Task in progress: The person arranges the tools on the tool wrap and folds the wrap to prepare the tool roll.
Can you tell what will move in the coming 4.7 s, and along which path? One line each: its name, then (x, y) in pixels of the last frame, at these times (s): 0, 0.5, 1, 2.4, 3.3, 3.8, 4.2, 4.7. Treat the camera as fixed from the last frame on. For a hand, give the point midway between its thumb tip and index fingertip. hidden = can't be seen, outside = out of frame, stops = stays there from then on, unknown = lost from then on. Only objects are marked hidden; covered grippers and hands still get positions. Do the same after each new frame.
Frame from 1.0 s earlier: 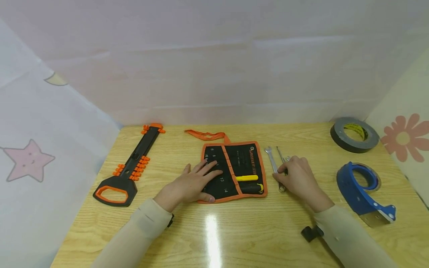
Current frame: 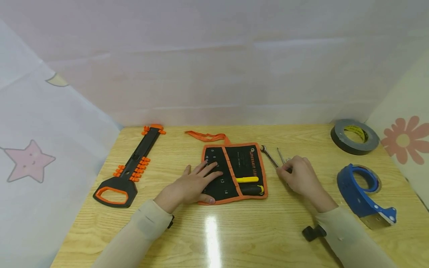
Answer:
large silver combination wrench: (275, 163) (276, 160) (266, 166) (256, 170) (250, 171) (247, 170) stops
right hand: (274, 173) (277, 167) (272, 169) (263, 171) (258, 171) (256, 170) (250, 172) (247, 170)

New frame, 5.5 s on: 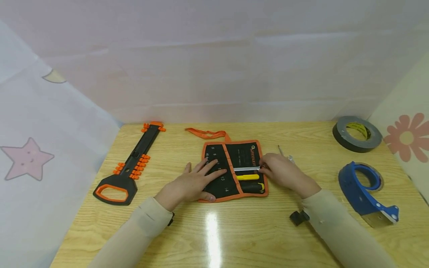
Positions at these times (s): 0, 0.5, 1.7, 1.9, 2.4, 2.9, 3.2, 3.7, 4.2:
black and yellow screwdriver: (281, 151) (281, 151) (281, 151) (281, 151) (281, 151) (288, 169) (287, 169) (290, 162) (282, 160)
right hand: (254, 170) (246, 170) (255, 167) (265, 168) (283, 174) (285, 180) (284, 181) (288, 174) (286, 166)

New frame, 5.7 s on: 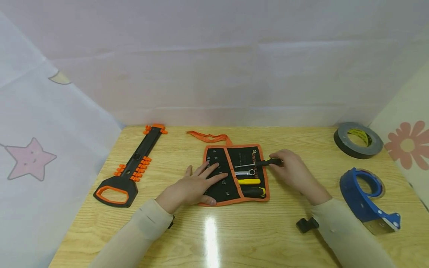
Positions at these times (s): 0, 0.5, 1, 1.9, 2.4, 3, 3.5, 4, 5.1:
black and yellow screwdriver: (260, 164) (253, 163) (245, 163) stops
small black screwdriver: hidden hidden (296, 175) hidden hidden (297, 178) (295, 179) (297, 176) (272, 158)
right hand: (264, 161) (257, 161) (246, 164) (245, 163) (274, 171) (295, 187) (295, 189) (295, 183) (272, 158)

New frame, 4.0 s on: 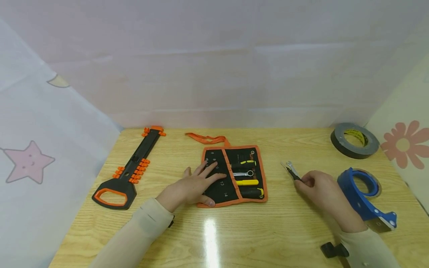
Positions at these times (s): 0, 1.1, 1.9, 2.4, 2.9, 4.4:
small black screwdriver: (295, 176) (270, 158) (251, 154) (241, 155) (235, 155) (236, 157)
right hand: (293, 183) (270, 159) (250, 155) (240, 154) (233, 156) (253, 157)

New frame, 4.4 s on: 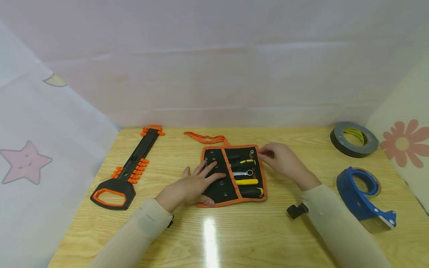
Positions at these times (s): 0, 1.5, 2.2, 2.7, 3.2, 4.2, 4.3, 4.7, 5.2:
small silver combination wrench: hidden (297, 176) (295, 169) (283, 158) (261, 153) (240, 152) (239, 151) (235, 152) (231, 151)
right hand: (253, 156) (299, 187) (299, 178) (286, 164) (265, 157) (243, 152) (242, 152) (236, 151) (229, 151)

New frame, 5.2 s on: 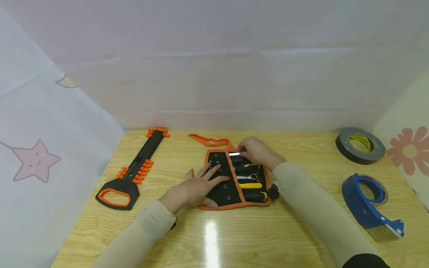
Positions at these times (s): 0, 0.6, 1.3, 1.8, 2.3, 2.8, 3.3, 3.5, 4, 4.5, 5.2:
black and orange tool wrap: (237, 179) (237, 179) (237, 179) (236, 178) (237, 174) (236, 172) (236, 170) (235, 170) (235, 168) stops
right hand: (233, 154) (229, 155) (250, 172) (254, 199) (253, 196) (253, 189) (251, 184) (249, 184) (249, 174) (249, 174) (249, 170)

